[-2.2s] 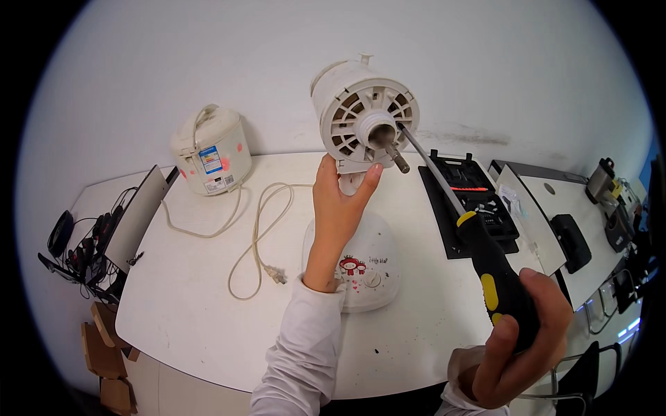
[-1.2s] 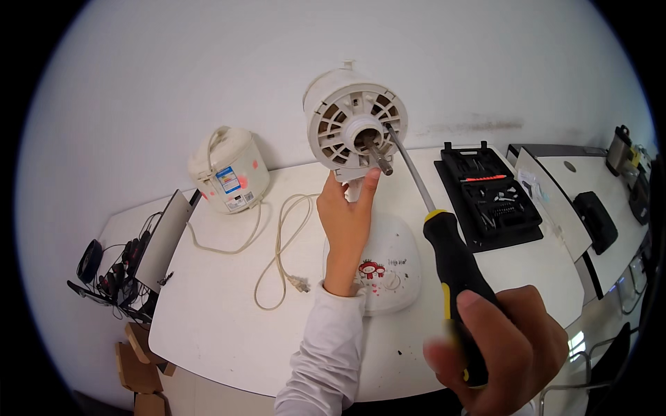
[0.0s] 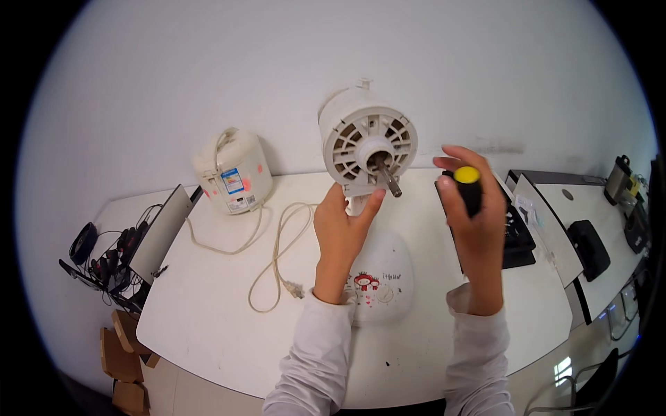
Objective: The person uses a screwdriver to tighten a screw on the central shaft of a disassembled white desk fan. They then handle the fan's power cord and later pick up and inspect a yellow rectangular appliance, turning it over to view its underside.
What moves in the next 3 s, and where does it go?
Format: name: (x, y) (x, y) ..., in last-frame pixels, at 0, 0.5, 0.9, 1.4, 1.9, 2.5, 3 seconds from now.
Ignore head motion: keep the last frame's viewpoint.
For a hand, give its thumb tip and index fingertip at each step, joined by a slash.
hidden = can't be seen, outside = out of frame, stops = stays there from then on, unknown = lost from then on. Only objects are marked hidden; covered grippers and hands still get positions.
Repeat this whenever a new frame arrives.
black and yellow screwdriver: (466, 188) (406, 202) (406, 196) (444, 179) (562, 275) (521, 276) (523, 274)
white desk fan without blades: (363, 179) (363, 182) (358, 185) (317, 168) (348, 169) (356, 179) (356, 179)
left hand: (383, 191)/(360, 183) (380, 198)/(363, 185) (377, 201)/(359, 192) (340, 188)/(331, 177) (357, 186)/(344, 179) (341, 210)/(317, 215) (466, 269)/(468, 262)
right hand: (439, 187)/(452, 157) (373, 201)/(420, 144) (371, 193)/(424, 135) (424, 185)/(495, 143) (581, 246)/(575, 244) (545, 270)/(540, 270) (550, 264)/(547, 260)

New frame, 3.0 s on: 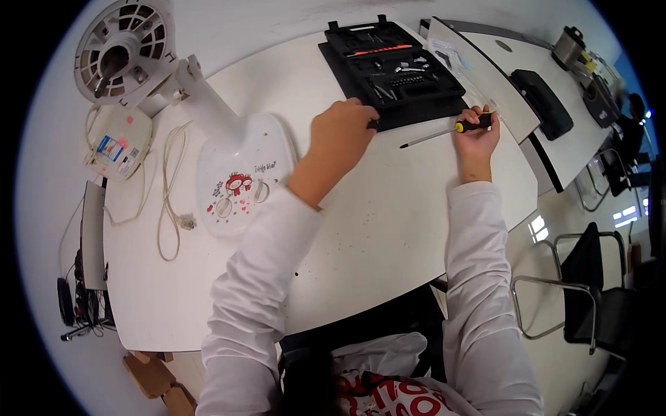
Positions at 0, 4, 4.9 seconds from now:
black and yellow screwdriver: (460, 127) (526, 55) (459, 43)
left hand: (368, 129)/(370, 120) (185, 208)/(163, 174) (75, 135)/(91, 119)
right hand: (493, 113)/(488, 108) (571, 7)/outside (610, 109)/(560, 33)

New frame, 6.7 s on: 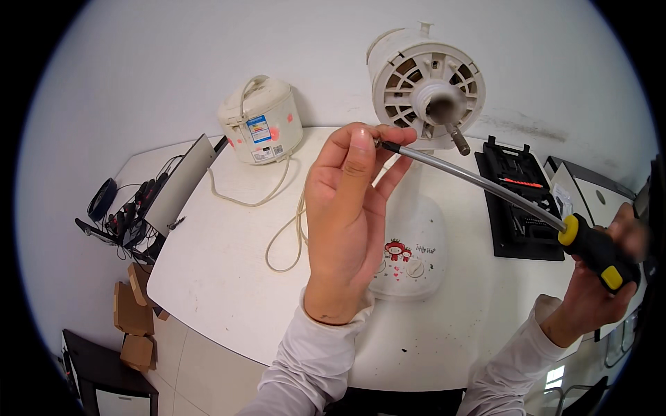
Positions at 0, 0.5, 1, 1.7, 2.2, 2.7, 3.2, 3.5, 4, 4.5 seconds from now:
black and yellow screwdriver: (572, 232) (558, 224) (492, 212) (437, 211) (414, 213) (463, 234) (597, 235) (567, 203) (554, 209) (534, 215)
small dark screw: (378, 142) (373, 145) (326, 137) (306, 137) (296, 134) (303, 130) (454, 66) (435, 70) (435, 65) (433, 65)
left hand: (354, 135)/(377, 129) (352, 139)/(372, 137) (316, 139)/(325, 129) (298, 142)/(303, 125) (289, 138)/(301, 133) (286, 136)/(303, 129) (393, 154)/(327, 98) (418, 167)/(352, 85) (448, 196)/(457, 126) (448, 196)/(453, 129)
right hand: (622, 295)/(621, 236) (614, 292)/(610, 223) (535, 319)/(577, 216) (492, 279)/(504, 273) (446, 303)/(482, 243) (495, 347)/(580, 267) unknown

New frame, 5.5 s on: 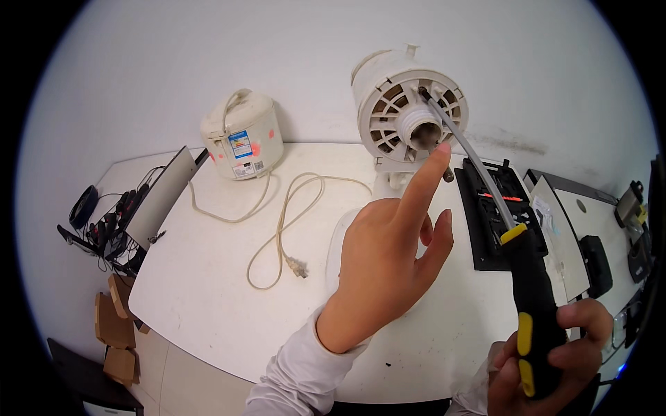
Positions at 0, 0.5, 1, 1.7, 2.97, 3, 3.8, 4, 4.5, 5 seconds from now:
black and yellow screwdriver: (515, 239) (541, 222) (515, 239) (499, 244) (479, 242) (475, 240) (506, 237) (497, 226) (509, 236) (498, 243)
small dark screw: (420, 90) (421, 91) (420, 92) (422, 90) (409, 92) (403, 94) (417, 84) (413, 93) (416, 86) (417, 89)
left hand: (432, 221)/(433, 158) (435, 221)/(435, 154) (428, 222)/(428, 153) (433, 234)/(445, 151) (490, 333)/(485, 353) (487, 332)/(482, 353) (506, 356)/(535, 362) (539, 348)/(565, 355) (527, 369)/(551, 366) (523, 350)/(541, 329)
right hand: (504, 367)/(555, 341) (566, 335)/(616, 294) (509, 353)/(572, 312) outside/(532, 329) (485, 366)/(516, 377) (487, 365)/(515, 376) outside/(545, 414) (482, 413)/(529, 399) (509, 403)/(564, 387) (509, 388)/(565, 363)

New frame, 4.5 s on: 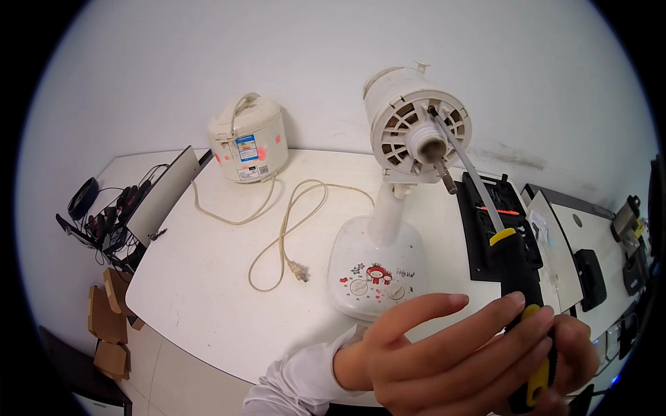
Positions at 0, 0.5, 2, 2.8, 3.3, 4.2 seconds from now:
left hand: (521, 360)/(542, 354) (517, 343)/(533, 323) (521, 333)/(547, 314) (515, 330)/(530, 337) (533, 352)/(541, 328) (530, 354)/(537, 334)
right hand: (506, 390)/(556, 374) (505, 378)/(555, 353) (497, 366)/(549, 362) (495, 377)/(543, 369) (513, 394)/(552, 358) (499, 386)/(537, 386)

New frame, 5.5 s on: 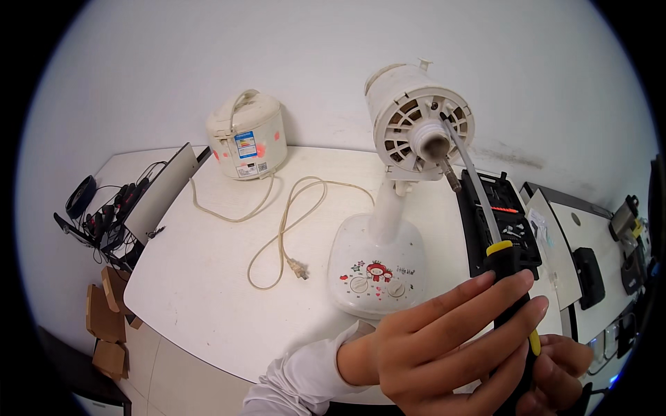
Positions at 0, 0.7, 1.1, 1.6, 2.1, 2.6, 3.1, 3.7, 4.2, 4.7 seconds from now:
black and yellow screwdriver: (501, 253) (492, 246) (495, 247) (500, 252) (496, 247) (494, 246) (495, 246) (495, 239) stops
left hand: (516, 335)/(509, 336) (507, 315)/(509, 327) (507, 323)/(512, 330) (510, 329)/(508, 341) (508, 323)/(510, 333) (500, 321)/(509, 331) (501, 321)/(509, 332) (504, 312)/(514, 323) (522, 317)/(522, 323) (515, 330)/(519, 324)
right hand: (504, 405)/(537, 391) (485, 365)/(516, 397) (487, 374)/(518, 398) (486, 377)/(516, 407) (483, 372)/(518, 400) (482, 375)/(512, 401) (485, 376)/(510, 403) (476, 380)/(501, 399) (493, 377)/(529, 386) (485, 381)/(546, 377)

